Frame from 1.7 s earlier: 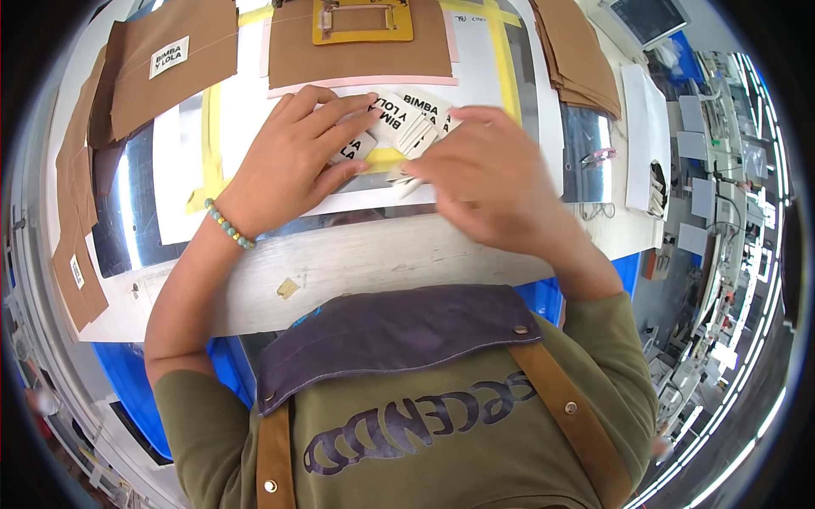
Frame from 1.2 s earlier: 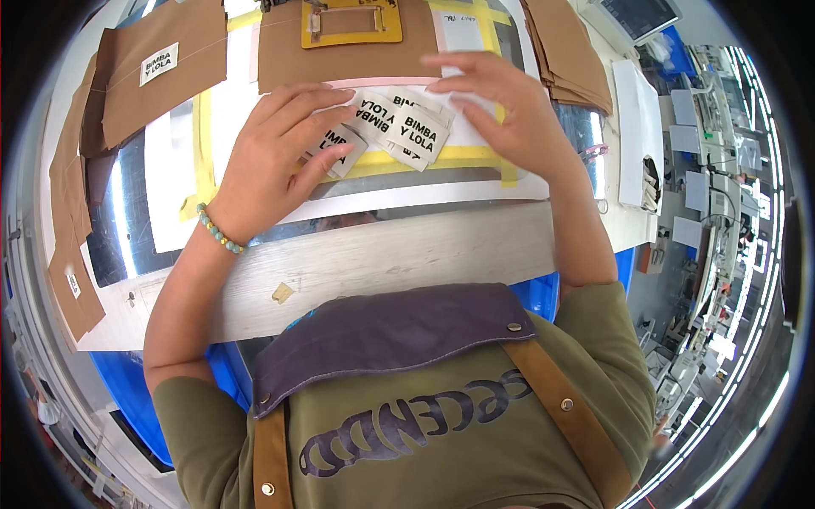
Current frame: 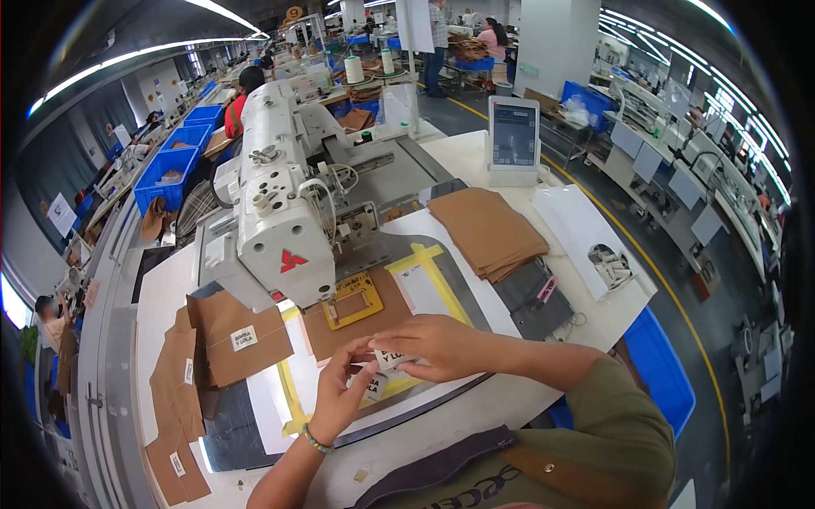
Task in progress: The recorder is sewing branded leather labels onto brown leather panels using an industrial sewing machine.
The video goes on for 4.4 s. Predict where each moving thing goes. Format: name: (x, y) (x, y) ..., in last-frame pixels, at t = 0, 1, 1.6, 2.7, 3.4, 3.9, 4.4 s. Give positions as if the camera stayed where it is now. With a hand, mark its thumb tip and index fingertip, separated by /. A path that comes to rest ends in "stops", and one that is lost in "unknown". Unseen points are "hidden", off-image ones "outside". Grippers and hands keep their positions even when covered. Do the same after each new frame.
white BIMBA Y LOLA label: (392, 360) (384, 343) (374, 340) (353, 303) (351, 305) (348, 305) (347, 293)
left hand: (376, 366)/(372, 341) (364, 350)/(366, 336) (354, 347)/(359, 334) (351, 341)/(346, 311) (332, 341)/(324, 316) (329, 345)/(325, 319) (321, 350)/(318, 326)
right hand: (404, 366)/(376, 345) (407, 354)/(395, 335) (391, 353)/(385, 336) (376, 313)/(368, 298) (376, 304)/(351, 311) (376, 306)/(350, 312) (372, 300)/(348, 297)

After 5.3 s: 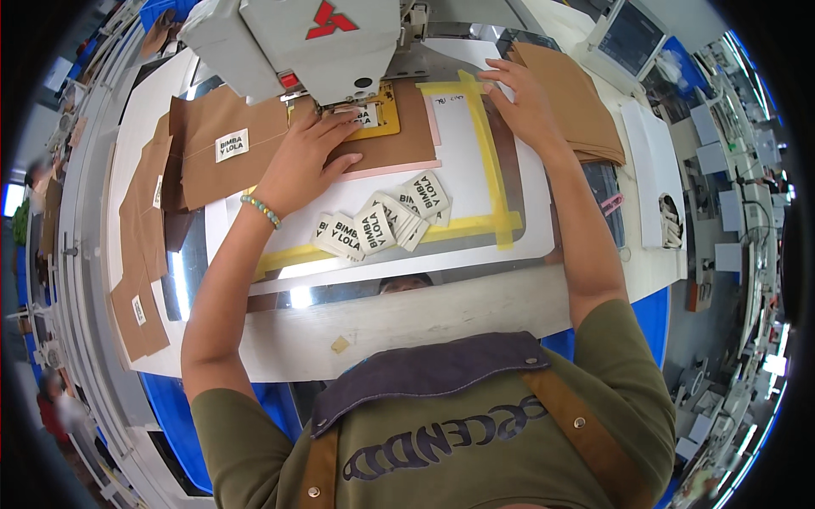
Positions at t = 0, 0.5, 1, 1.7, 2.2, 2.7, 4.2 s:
white BIMBA Y LOLA label: (363, 117) (358, 122) (366, 119) (344, 116) (352, 115) (341, 136) (235, 146)
brown leather panel: (376, 137) (355, 146) (353, 145) (352, 134) (355, 134) (359, 151) (244, 144)
left hand: (349, 156)/(355, 122) (350, 155)/(360, 129) (353, 155)/(364, 130) (291, 170)/(296, 122) (297, 144)/(306, 124) (277, 171)/(291, 150) (218, 160)/(196, 142)
right hand: (488, 90)/(482, 76) (485, 91)/(478, 79) (492, 95)/(484, 81) (413, 146)/(409, 126) (406, 157)/(419, 130) (425, 166)/(443, 139) (505, 122)/(500, 112)

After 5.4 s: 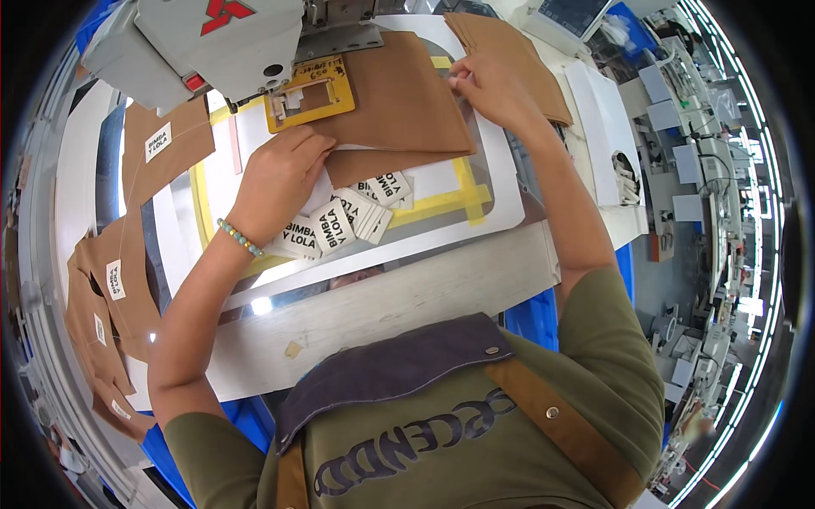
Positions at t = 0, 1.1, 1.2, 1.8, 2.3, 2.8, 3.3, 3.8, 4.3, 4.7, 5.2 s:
white BIMBA Y LOLA label: (391, 186) (391, 186) (391, 186) (391, 186) (391, 186) (391, 186) (391, 186) (391, 186) (379, 175) (373, 150) (332, 171)
brown leather panel: (388, 95) (331, 109) (329, 111) (306, 125) (311, 120) (306, 126) stops
plain brown leather panel: (388, 163) (499, 62) (494, 54) (508, 66) stops
left hand: (320, 156)/(326, 144) (258, 176)/(269, 147) (257, 176)/(267, 148) (234, 188)/(241, 159) (266, 209)/(268, 166) (228, 199)/(232, 167) (253, 213)/(253, 162) (252, 211)/(252, 166) (250, 208)/(252, 169) (269, 201)/(275, 159) (317, 170)/(330, 147)
right hand: (453, 81)/(456, 79) (543, 59)/(552, 41) (517, 55)/(523, 32) (363, 183)/(352, 121) (391, 183)/(373, 120) (392, 172)/(375, 123) (395, 191)/(372, 136) (394, 174)/(377, 127) (397, 181)/(386, 152) (392, 165)/(399, 162) (363, 160)/(355, 145)

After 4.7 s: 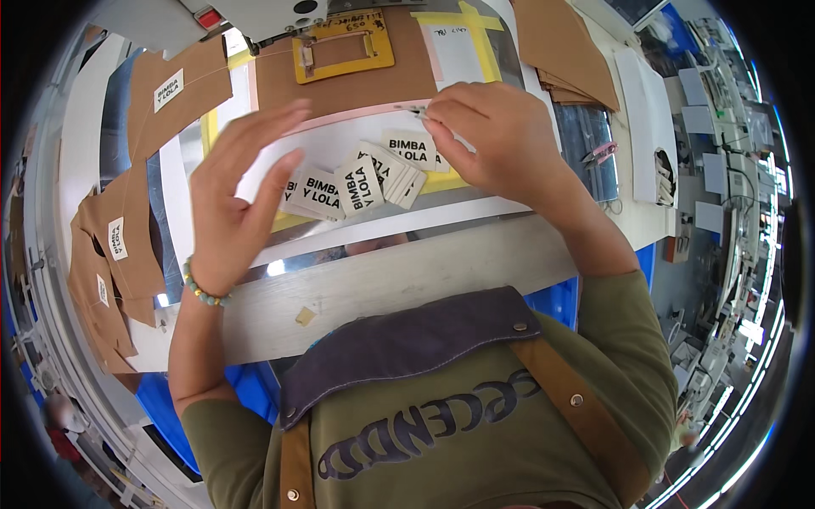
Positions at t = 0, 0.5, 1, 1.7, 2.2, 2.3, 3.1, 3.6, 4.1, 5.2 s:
white BIMBA Y LOLA label: (414, 109) (366, 129) (338, 66) (336, 51) (332, 53) (333, 53) (330, 48) (329, 46) (329, 46) (320, 64)
brown leather panel: (344, 76) (344, 76) (344, 76) (344, 76) (344, 76) (344, 76) (344, 76) (344, 76) (344, 76) (333, 89)
left hand: (292, 158)/(302, 111) (349, 126)/(365, 102) (286, 90)/(303, 67) (321, 108)/(324, 65) (369, 179)/(386, 135) (452, 331)/(472, 300) unknown
right hand: (435, 128)/(444, 126) (405, 119)/(397, 102) (379, 81)/(373, 75) (380, 79)/(378, 62) (358, 85)/(340, 59) (358, 84)/(339, 60) (369, 62)/(347, 42) (398, 74)/(378, 45) (469, 23)/(460, 12) (471, 29)/(460, 18)

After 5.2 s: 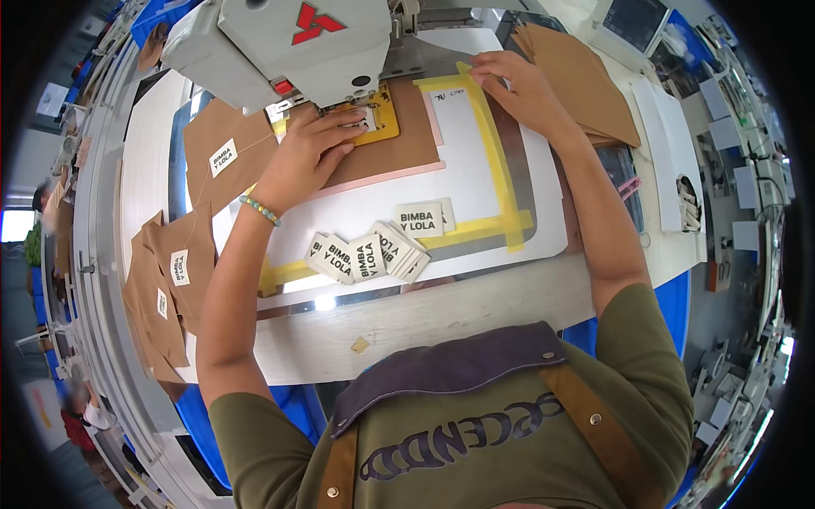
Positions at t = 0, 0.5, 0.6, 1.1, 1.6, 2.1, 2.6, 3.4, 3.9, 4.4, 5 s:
white BIMBA Y LOLA label: (363, 121) (354, 112) (354, 112) (354, 112) (385, 114) (280, 187) (281, 186) (272, 184) (271, 186) (283, 188) (280, 196)
brown leather panel: (376, 143) (371, 130) (370, 130) (361, 133) (387, 135) (293, 178) (287, 179) (280, 182) (277, 182) (287, 182) (285, 187)
left hand: (342, 148)/(361, 129) (327, 139)/(328, 120) (317, 147)/(314, 120) (305, 169)/(309, 128) (340, 157)/(336, 136) (256, 231)/(249, 226) (254, 197)/(232, 175) (240, 195)/(235, 199) (234, 191)/(228, 189) (273, 209)/(265, 195) (274, 205)/(252, 174)
right hand: (485, 80)/(475, 71) (477, 94)/(467, 84) (461, 109)/(450, 98) (428, 148)/(429, 127) (445, 148)/(458, 146) (468, 158)/(474, 155) (476, 154)/(474, 146) stops

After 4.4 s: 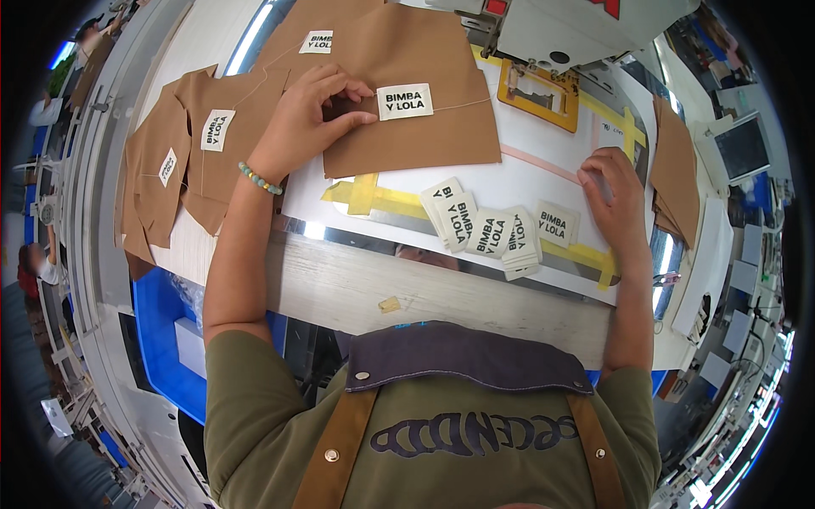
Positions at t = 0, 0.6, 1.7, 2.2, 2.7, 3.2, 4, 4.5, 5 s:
left hand: (366, 116)/(364, 96) (368, 112)/(364, 68) (359, 97)/(359, 85) (353, 94)/(355, 72) (352, 93)/(355, 67) (351, 94)/(356, 69) (351, 94)/(354, 69) (325, 73)/(322, 49) (327, 81)/(324, 53)

